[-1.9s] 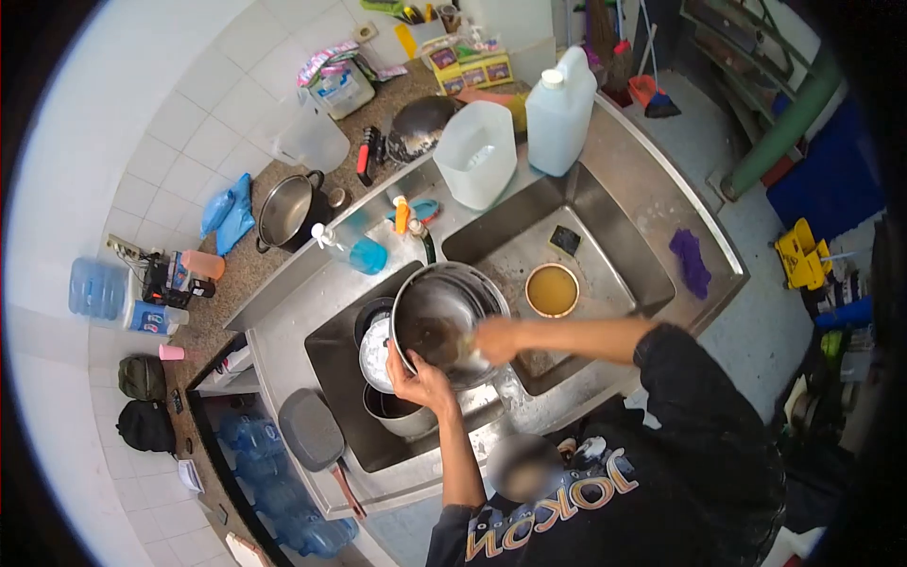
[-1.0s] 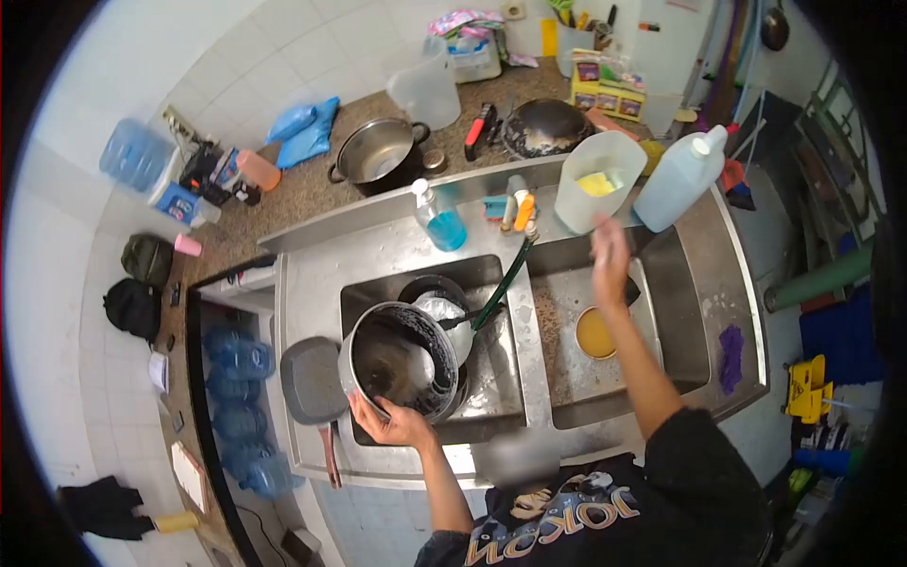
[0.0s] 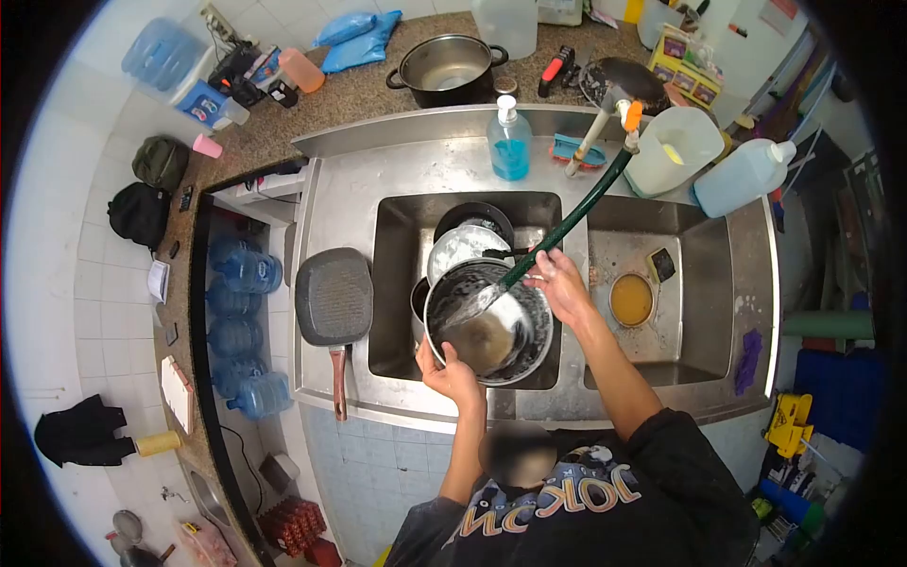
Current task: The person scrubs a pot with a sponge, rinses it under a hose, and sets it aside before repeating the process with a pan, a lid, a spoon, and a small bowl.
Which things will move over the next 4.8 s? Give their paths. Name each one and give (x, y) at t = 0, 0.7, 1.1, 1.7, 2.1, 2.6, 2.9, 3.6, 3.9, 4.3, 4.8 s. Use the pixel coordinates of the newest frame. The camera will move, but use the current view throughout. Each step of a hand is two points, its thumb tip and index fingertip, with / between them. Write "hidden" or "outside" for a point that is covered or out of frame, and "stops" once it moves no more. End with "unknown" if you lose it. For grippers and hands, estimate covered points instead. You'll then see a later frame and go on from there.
metal pot with dark interior: (488, 322) (575, 348) (596, 373) (591, 363) (591, 363) (585, 367) (576, 369) (567, 362) stops
green hose: (570, 221) (607, 243) (611, 249) (603, 249) (603, 249) (603, 249) (599, 249) (605, 256) stops
left hand: (447, 344)/(430, 329) (535, 368)/(519, 351) (577, 386)/(578, 378) (572, 343)/(582, 346) (577, 352)/(572, 344) (549, 407)/(545, 402) (582, 424)/(561, 410) (571, 411)/(555, 398) (586, 406)/(593, 371) (576, 385)/(574, 346) (577, 401)/(584, 362)
right hand: (539, 253)/(531, 253) (601, 278)/(587, 280) (602, 307)/(601, 279) (579, 333)/(573, 338) (545, 343)/(533, 342) (565, 356)/(553, 343) (585, 316)/(569, 315) (602, 326)/(582, 320) stops

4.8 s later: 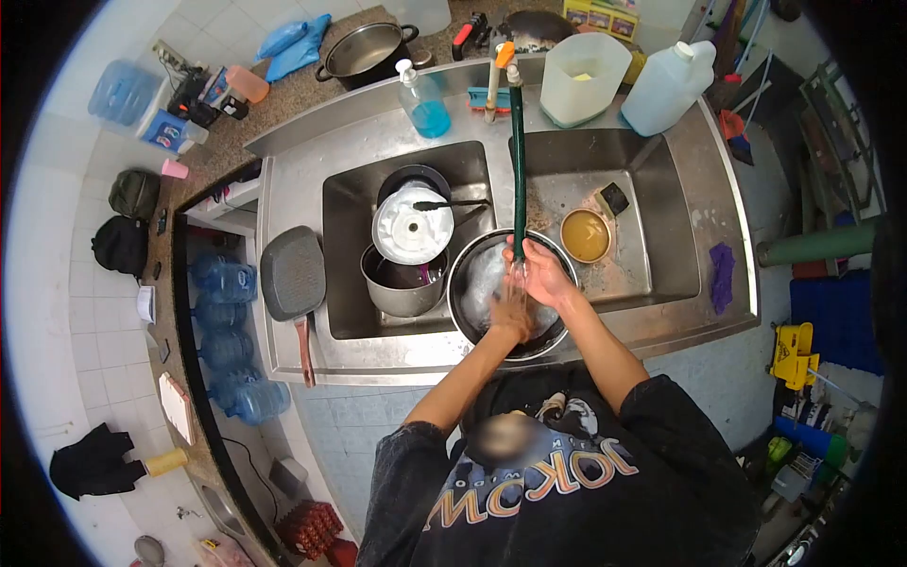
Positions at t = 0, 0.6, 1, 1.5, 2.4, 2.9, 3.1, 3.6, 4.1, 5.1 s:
metal pot with dark interior: (512, 293) (516, 295) (513, 296) (477, 288) (457, 296) (462, 292) (459, 294) (465, 310) (468, 316) (438, 313)
green hose: (520, 174) (518, 177) (517, 176) (500, 163) (495, 174) (486, 167) (490, 170) (499, 174) stops
left hand: (534, 336)/(534, 295) (532, 310)/(529, 295) (548, 343)/(528, 329) (489, 346)/(472, 348) (473, 275)/(448, 281) (491, 269)/(478, 274) (474, 278)/(459, 285) (450, 332)/(420, 343) (452, 333)/(419, 346) (444, 343)/(411, 341)
right hand: (527, 241)/(509, 242) (521, 241)/(504, 242) (518, 242)/(502, 244) (475, 226)/(466, 229) (467, 236)/(463, 241) (449, 228)/(442, 237) (455, 231)/(450, 239) (466, 237)/(464, 246) stops

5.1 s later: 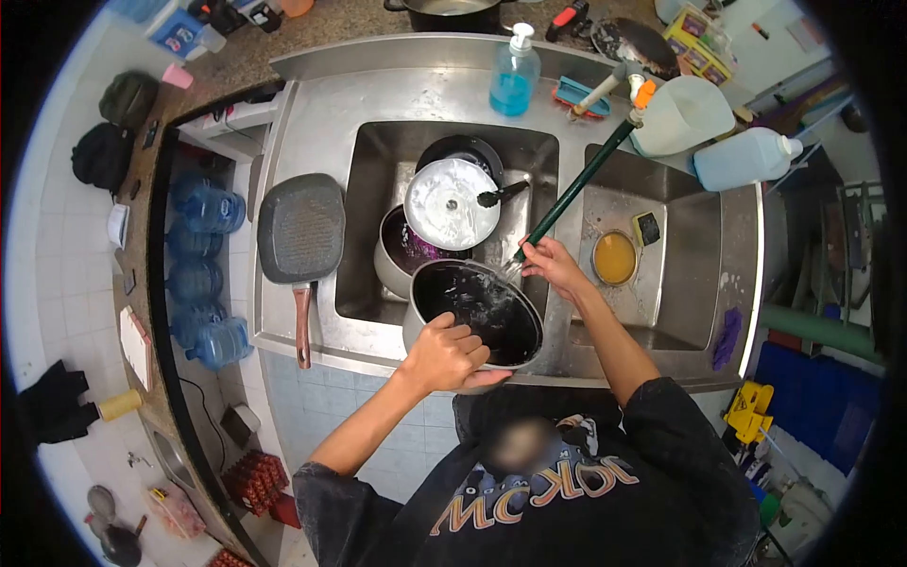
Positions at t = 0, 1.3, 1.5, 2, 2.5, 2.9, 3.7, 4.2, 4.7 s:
metal pot with dark interior: (473, 316) (491, 294) (490, 294) (470, 295) (532, 247) (758, 266) stops
yellow sponge with dark scouring side: (646, 228) (646, 228) (646, 228) (646, 228) (646, 228) (646, 228) (648, 226) (664, 263) (680, 301)
metal spoon: hidden hidden hidden hidden hidden hidden hidden (658, 232) (640, 234)
left hand: (502, 371)/(468, 363) (547, 302)/(523, 305) (547, 304)/(524, 310) (407, 261)/(421, 274) (455, 258)/(461, 251) (599, 305)/(592, 303) (637, 305)/(633, 299) (647, 266)/(647, 257) (648, 256)/(647, 250)
right hand: (527, 243)/(520, 245) (544, 258)/(536, 263) (545, 263)/(536, 269) (535, 249)/(501, 258) (630, 249)/(605, 245) (768, 282)/(769, 294) (650, 237)/(660, 224) (669, 257)/(670, 261) (683, 293)/(680, 299)

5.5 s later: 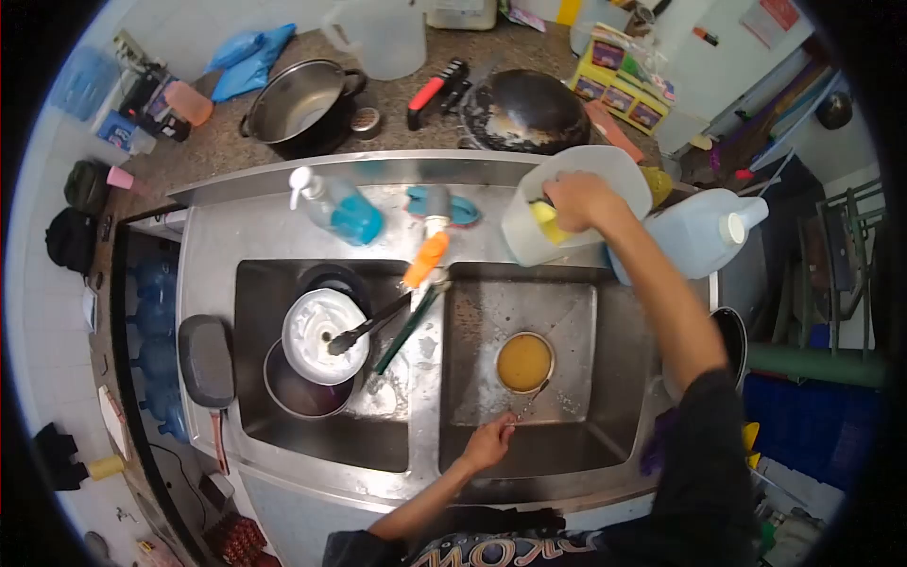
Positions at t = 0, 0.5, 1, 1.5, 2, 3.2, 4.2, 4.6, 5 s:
yellow sponge with dark scouring side: (544, 213) (507, 286) (458, 373) (460, 382) (429, 401) (503, 452) (495, 452) stops
metal spoon: (522, 411) (437, 400) (430, 430) (446, 383) (433, 473) (356, 379) hidden hidden hidden
left hand: (515, 427)/(517, 427) (453, 417)/(459, 404) (442, 423)/(449, 423) (434, 428)/(435, 423) (404, 356)/(418, 378) (385, 374)/(386, 377) (384, 366)/(380, 367) (390, 366)/(386, 368) (394, 356)/(385, 357)
right hand: (566, 215)/(555, 199) (551, 223)/(546, 205) (442, 389)/(456, 358) (438, 383)/(438, 384) (405, 413)/(411, 422) (490, 448)/(488, 450) (483, 442)/(480, 443) stops

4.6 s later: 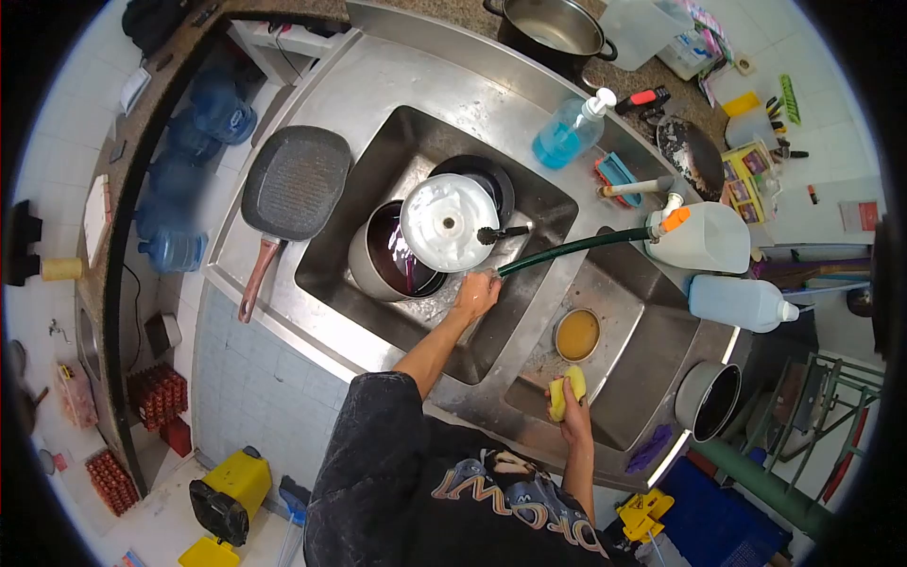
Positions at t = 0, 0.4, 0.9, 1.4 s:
metal spoon: hidden hidden (440, 318) (470, 301)
left hand: (499, 280)/(491, 281) (514, 272)/(500, 269) (494, 290)/(484, 295) (486, 328)/(480, 330)

